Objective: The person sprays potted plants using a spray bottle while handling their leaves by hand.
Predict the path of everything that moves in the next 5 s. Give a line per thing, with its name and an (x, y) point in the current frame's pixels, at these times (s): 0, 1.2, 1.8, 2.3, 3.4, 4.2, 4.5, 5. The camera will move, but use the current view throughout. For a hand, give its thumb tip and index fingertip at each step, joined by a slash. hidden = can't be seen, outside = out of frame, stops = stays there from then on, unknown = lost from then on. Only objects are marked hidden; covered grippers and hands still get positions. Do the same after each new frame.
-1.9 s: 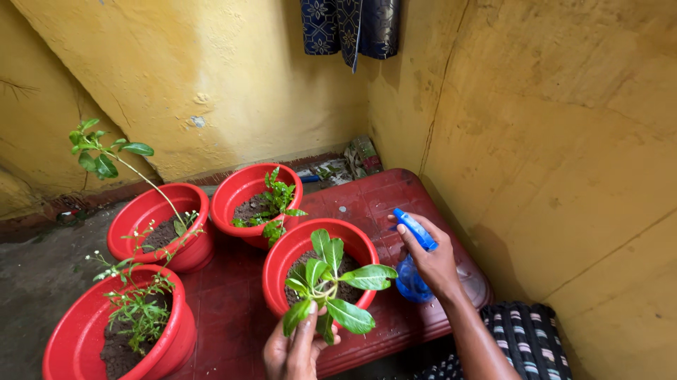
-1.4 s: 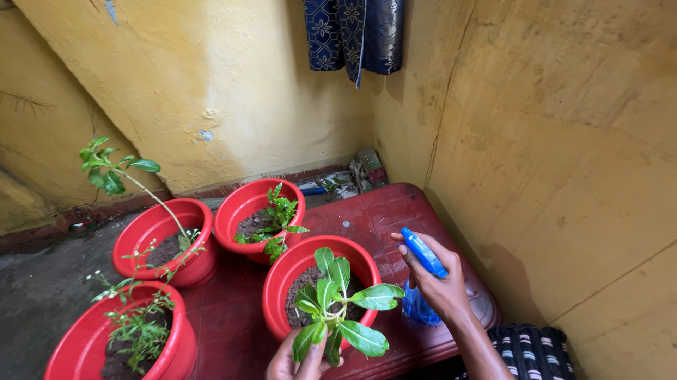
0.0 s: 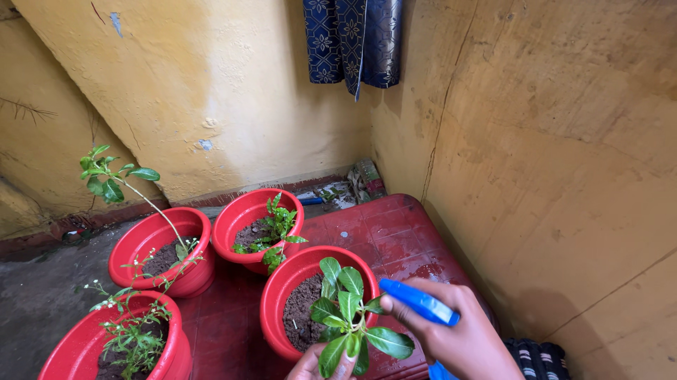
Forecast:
blue spray bottle: (432, 322) (436, 313) (425, 297) (421, 287) (406, 286) (411, 290) stops
left hand: (347, 354)/(345, 349) (368, 279)/(366, 300) (336, 270)/(335, 255) (327, 255)/(335, 247) (343, 270)/(342, 246) (341, 264)/(347, 254) (316, 247)/(343, 253) (337, 258)/(344, 257)
right hand: (381, 307)/(383, 300) (398, 289)/(400, 290) (371, 261)/(379, 279) (370, 267)/(378, 274) (354, 276)/(357, 271) (360, 277)/(363, 274) stops

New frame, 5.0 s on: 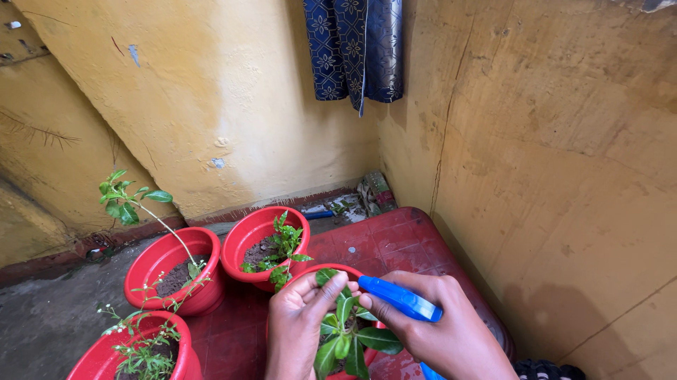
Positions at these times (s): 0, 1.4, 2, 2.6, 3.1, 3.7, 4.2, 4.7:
blue spray bottle: (415, 315) (412, 318) (414, 318) (407, 316) (410, 324) (417, 336) stops
left hand: (339, 279)/(346, 277) (332, 273)/(349, 279) (329, 272)/(348, 277) (326, 271)/(346, 276) (332, 275)/(347, 277) (334, 273)/(347, 274) (340, 280)/(349, 275) (347, 282)/(351, 274)
right hand: (360, 300)/(368, 297) (366, 314)/(373, 310) (365, 312)/(372, 311) (361, 314)/(372, 315) stops

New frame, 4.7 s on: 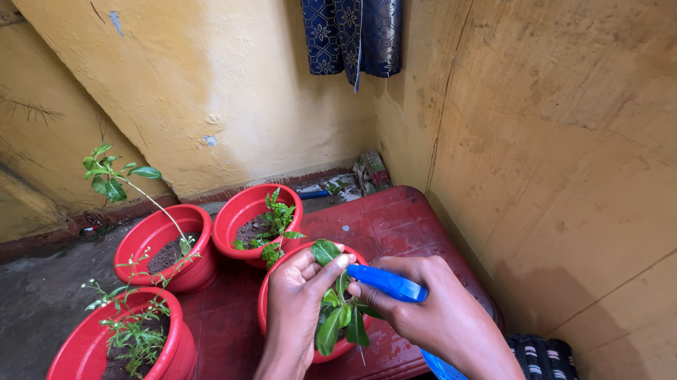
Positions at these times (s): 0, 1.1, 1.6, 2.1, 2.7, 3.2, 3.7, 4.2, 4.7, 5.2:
blue spray bottle: (409, 304) (418, 321) (426, 326) (440, 341) (477, 349) (467, 363) (460, 374) outside (398, 375) (349, 323)
left hand: (339, 256)/(344, 249) (328, 255)/(338, 250) (261, 264)/(288, 265) (285, 296)/(290, 286) (313, 305)/(309, 292) (318, 313)/(314, 297) (322, 313)/(318, 298) (310, 303)/(318, 296) (337, 330)/(340, 310) (335, 321)/(340, 303)
right hand: (349, 289)/(364, 291) (352, 295)/(361, 292) (357, 292)/(371, 291) (365, 319)/(370, 306) (423, 334)/(431, 317) (434, 361)/(441, 342) unknown

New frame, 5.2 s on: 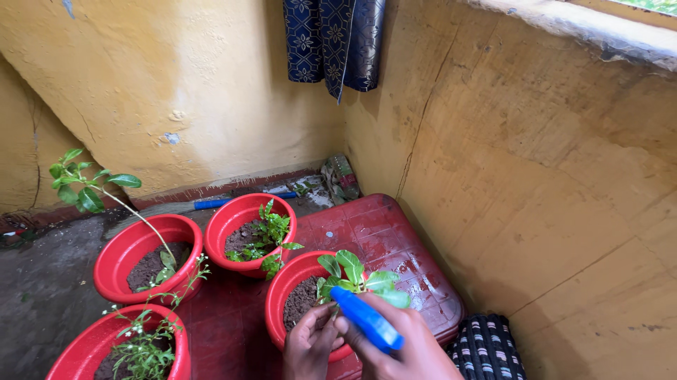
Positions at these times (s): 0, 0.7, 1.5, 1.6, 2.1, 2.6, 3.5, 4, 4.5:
blue spray bottle: (370, 325) (448, 278) (423, 278) (422, 278) (417, 288) (425, 294) (425, 302) stops
left hand: (335, 321)/(336, 304) (315, 261)/(323, 266) (323, 268)/(332, 253) (322, 268)/(332, 253) (324, 263)/(327, 252) (338, 288)/(335, 260) (319, 269)/(326, 257) (312, 263)/(324, 268) (324, 270)/(332, 263)
right hand: (347, 332)/(344, 303) (375, 242)/(383, 253) (343, 271)/(349, 273) (343, 269)/(349, 270) (337, 277)/(347, 279) (348, 284)/(364, 272) (353, 287)/(351, 273) (346, 293)/(358, 296) (346, 287)/(349, 285)

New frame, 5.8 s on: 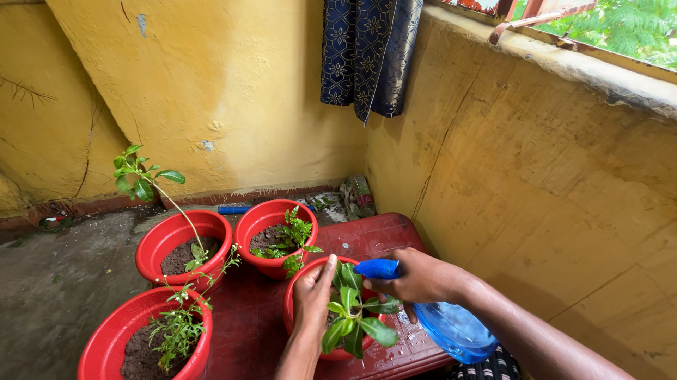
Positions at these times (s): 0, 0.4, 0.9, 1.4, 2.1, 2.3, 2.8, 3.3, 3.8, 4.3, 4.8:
blue spray bottle: (437, 313) (438, 313) (457, 308) (460, 316) (457, 319) (454, 320) (446, 321) (441, 323) (442, 318) stops
red pot with broad-leaved plant: (333, 309) (333, 309) (333, 309) (333, 309) (333, 309) (333, 309) (333, 309) (332, 309) (337, 305) (390, 238) (405, 211)
left hand: (334, 258)/(348, 270) (349, 272)/(353, 266) (357, 269)/(353, 257) (357, 265)/(361, 260) (367, 274)/(366, 268) (350, 257)/(359, 270) (303, 281)/(317, 278) (311, 332)/(297, 328) (329, 345)/(325, 338) (378, 267)/(377, 262) (395, 233)/(392, 227)
right hand: (366, 288)/(368, 290) (371, 287)/(374, 286) (384, 274)/(396, 281) (390, 290)/(396, 297) (387, 292)/(395, 299) (387, 295)/(399, 305) (418, 270)/(412, 276) (440, 295)/(443, 286) (439, 299)/(444, 280) (435, 297)/(441, 281) (432, 301)/(437, 285)

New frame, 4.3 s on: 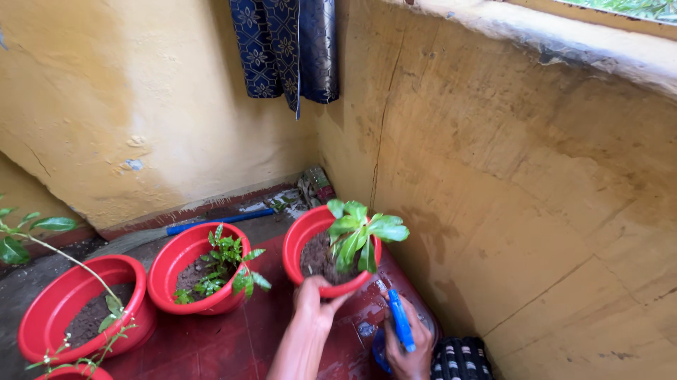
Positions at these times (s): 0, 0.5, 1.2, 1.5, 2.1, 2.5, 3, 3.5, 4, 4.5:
red pot with broad-leaved plant: (331, 251) (349, 213) (356, 208) stops
red pot with fern-like plant: (200, 270) (200, 270) (200, 270) (200, 270) (200, 270) (200, 270) (207, 274) (267, 315) (282, 329) (284, 335)
left hand: (327, 282)/(328, 275) (345, 237)/(344, 229) (352, 223)/(341, 223) (321, 284)/(332, 282) (193, 291)/(194, 303) (196, 291)/(202, 294) (209, 294)/(216, 287) (264, 338)/(274, 324) (266, 358)/(277, 347) (313, 354)/(315, 342)

